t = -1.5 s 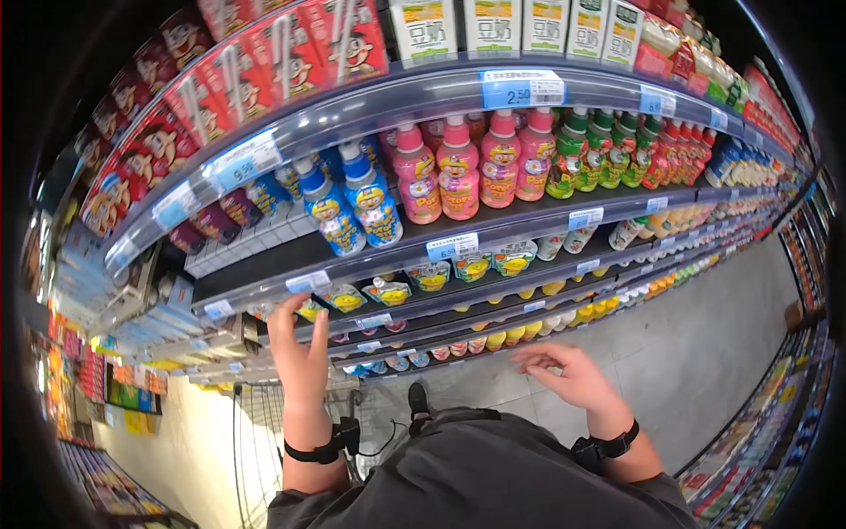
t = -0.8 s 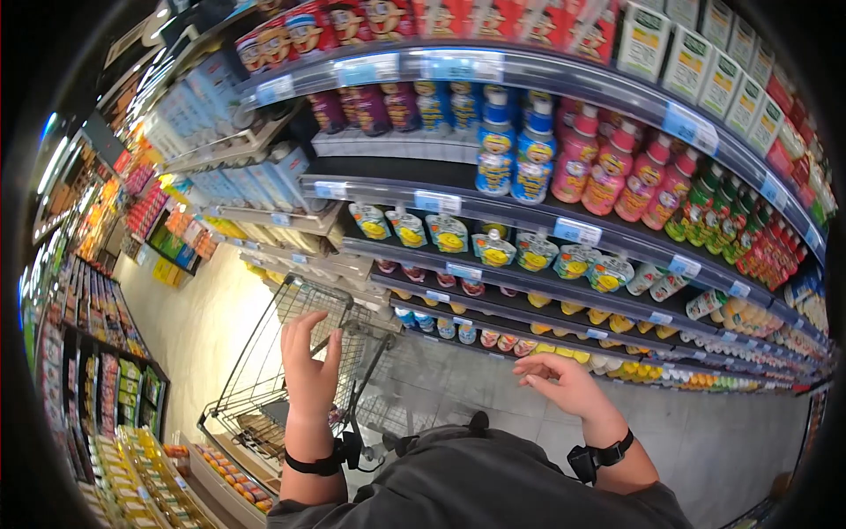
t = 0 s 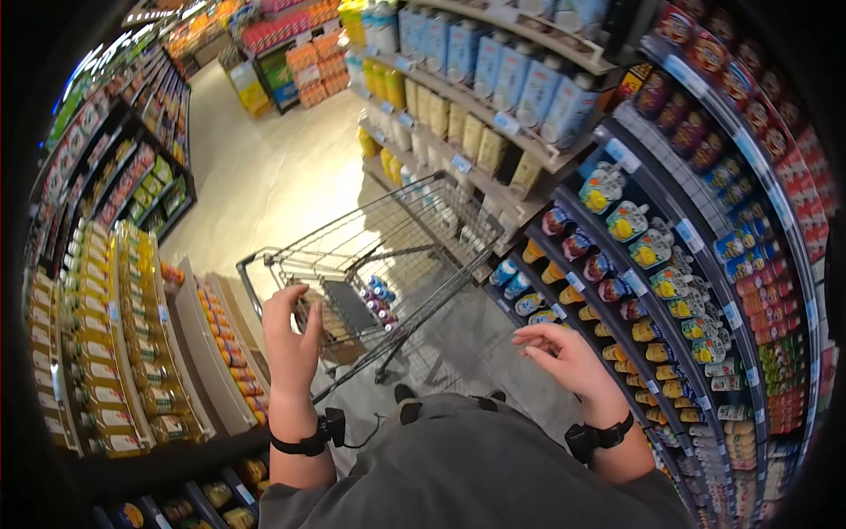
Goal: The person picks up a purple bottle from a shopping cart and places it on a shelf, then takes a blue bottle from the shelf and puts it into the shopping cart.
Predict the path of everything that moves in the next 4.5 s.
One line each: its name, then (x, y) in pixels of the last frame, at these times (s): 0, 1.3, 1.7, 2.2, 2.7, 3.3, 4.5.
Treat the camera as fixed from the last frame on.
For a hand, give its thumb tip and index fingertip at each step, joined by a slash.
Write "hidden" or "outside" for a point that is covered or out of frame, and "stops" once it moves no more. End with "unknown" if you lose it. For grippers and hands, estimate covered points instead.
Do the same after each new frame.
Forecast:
blue cartoon drink bottle: (387, 295) (387, 295) (387, 295) (387, 295) (382, 295) (383, 297) (308, 293)
left hand: (317, 308)/(306, 291) (235, 336)/(227, 328) (301, 282)/(295, 273) (369, 274)/(361, 271) (377, 280)/(369, 278) (379, 275)/(371, 272) (273, 284)/(273, 277)
right hand: (529, 353)/(519, 335) (352, 305)/(343, 297) (378, 251)/(373, 250) (385, 271)/(385, 276) (381, 279)/(379, 282) (381, 276)/(381, 278) (338, 277)/(333, 284)

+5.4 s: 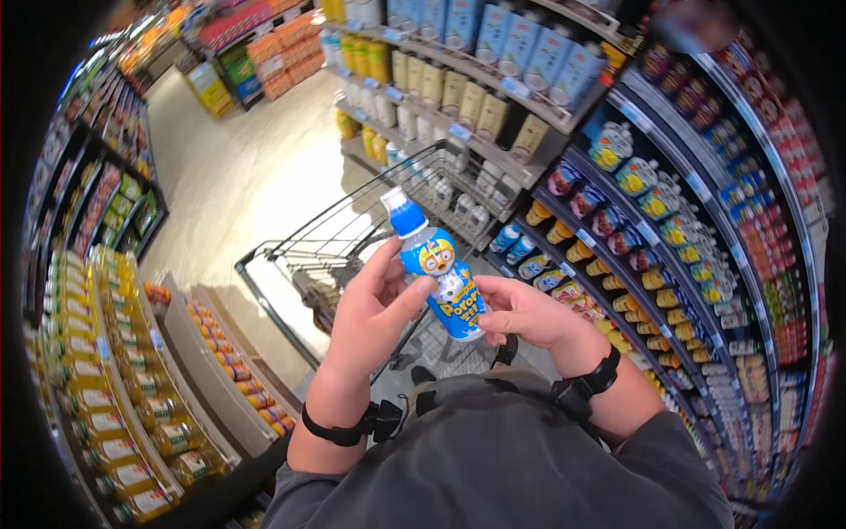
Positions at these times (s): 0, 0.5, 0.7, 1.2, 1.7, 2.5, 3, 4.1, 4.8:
blue cartoon drink bottle: (438, 268) (643, 235) (684, 234) (730, 233) (742, 210) (732, 167) stops
left hand: (425, 280)/(412, 240) (642, 281)/(628, 250) (681, 276)/(670, 249) (725, 259)/(722, 235) (724, 214)/(739, 192) (722, 186)/(721, 165) (717, 186)/(713, 163) (691, 175)/(691, 161) (627, 166)/(616, 167)
right hand: (476, 324)/(451, 299) (643, 288)/(631, 261) (675, 282)/(671, 256) (716, 270)/(722, 239) (730, 255)/(740, 218) (728, 216)/(735, 187) (728, 223)/(732, 191) (725, 294)/(723, 286) (703, 282)/(699, 289)

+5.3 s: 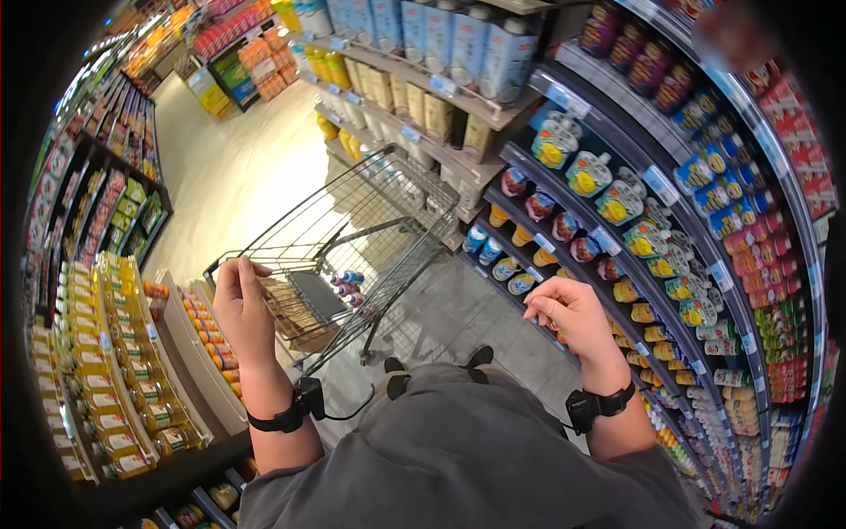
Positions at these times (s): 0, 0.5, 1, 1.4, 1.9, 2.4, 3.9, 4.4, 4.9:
left hand: (245, 260)/(259, 270) (184, 308)/(192, 311) (184, 327)/(190, 330) (208, 303)/(207, 305) (289, 261)/(289, 263) (333, 246)/(338, 246) (342, 267)/(346, 267) (347, 274)/(351, 286) (349, 273)/(354, 284)
right hand: (534, 298)/(529, 305) (360, 321)/(365, 325) (307, 302)/(308, 310) (302, 258)/(303, 263) (333, 225)/(332, 230) (340, 242)/(336, 245) (346, 251)/(345, 256) (352, 267)/(352, 267) (357, 266)/(356, 263)

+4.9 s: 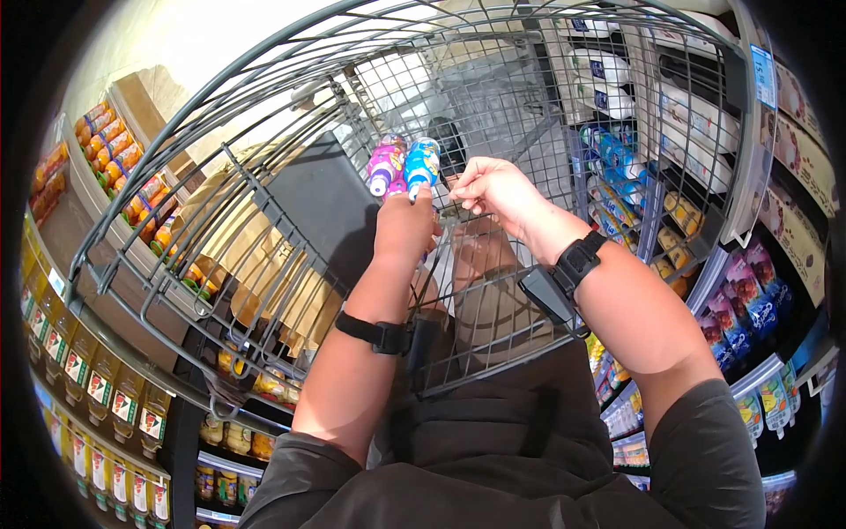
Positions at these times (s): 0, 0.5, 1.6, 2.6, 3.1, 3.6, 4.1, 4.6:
blue cartoon drink bottle: (422, 167) (425, 180) outside outside outside (684, 525) outside (743, 518)
left hand: (425, 187)/(428, 214) (434, 215)/(413, 231) outside outside outside outside outside unknown
right hand: (457, 190)/(459, 187) (472, 207)/(468, 212) outside outside outside (666, 524)/(670, 526) outside/(702, 527) (706, 527)/(725, 528)

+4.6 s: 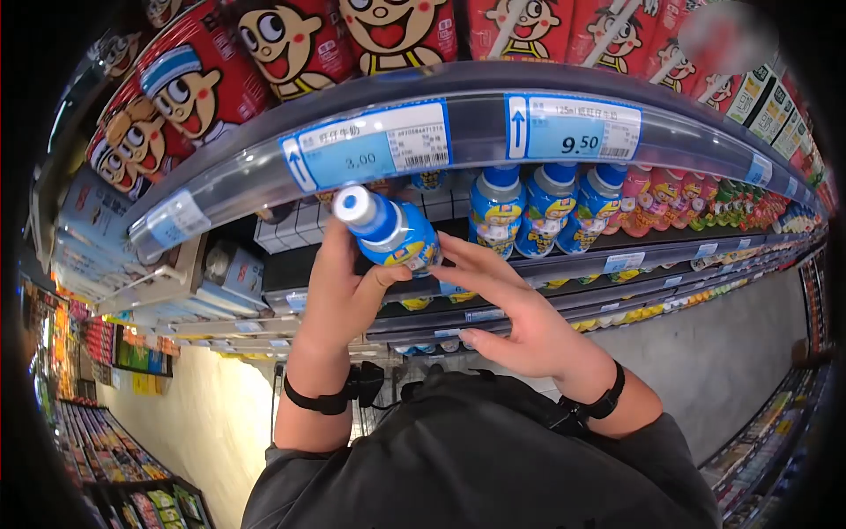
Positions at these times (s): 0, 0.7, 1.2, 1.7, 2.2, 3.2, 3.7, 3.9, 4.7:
blue cartoon drink bottle: (393, 234) (424, 227) (436, 220) stops
left hand: (409, 271)/(369, 194) (430, 243)/(408, 194) (447, 239)/(413, 182) (451, 242)/(403, 179) (341, 395)/(327, 379) outside outside outside (326, 522)/(326, 519)
right hand: (471, 335)/(435, 270) (484, 337)/(446, 282) (554, 350)/(528, 321) (615, 378)/(601, 356) (573, 383)/(576, 374) outside outside outside (328, 499)/(331, 496)

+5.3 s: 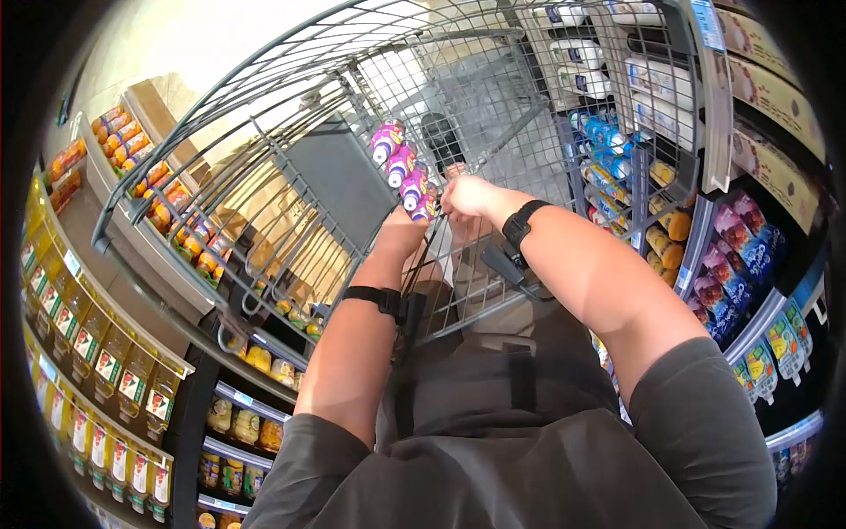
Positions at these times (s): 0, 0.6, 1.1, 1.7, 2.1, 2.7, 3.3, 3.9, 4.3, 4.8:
purple cartoon drink bottle: (424, 209) (423, 209) (419, 221) (361, 378) outside outside (669, 523) (723, 492) (748, 505) hidden
left hand: (428, 217)/(410, 211) (429, 217)/(420, 210) (424, 231)/(417, 231) (356, 416)/(347, 371) outside outside outside/(694, 515) (700, 499)/(722, 488) (733, 496)/(752, 491) unknown
right hand: (439, 203)/(443, 208) (437, 210)/(430, 200) (428, 234)/(431, 225) (402, 354)/(379, 322) (393, 528)/(376, 507) outside (634, 521)/(653, 504) (697, 494)/(716, 476) (720, 506)/(742, 504) (739, 498)/(762, 492)

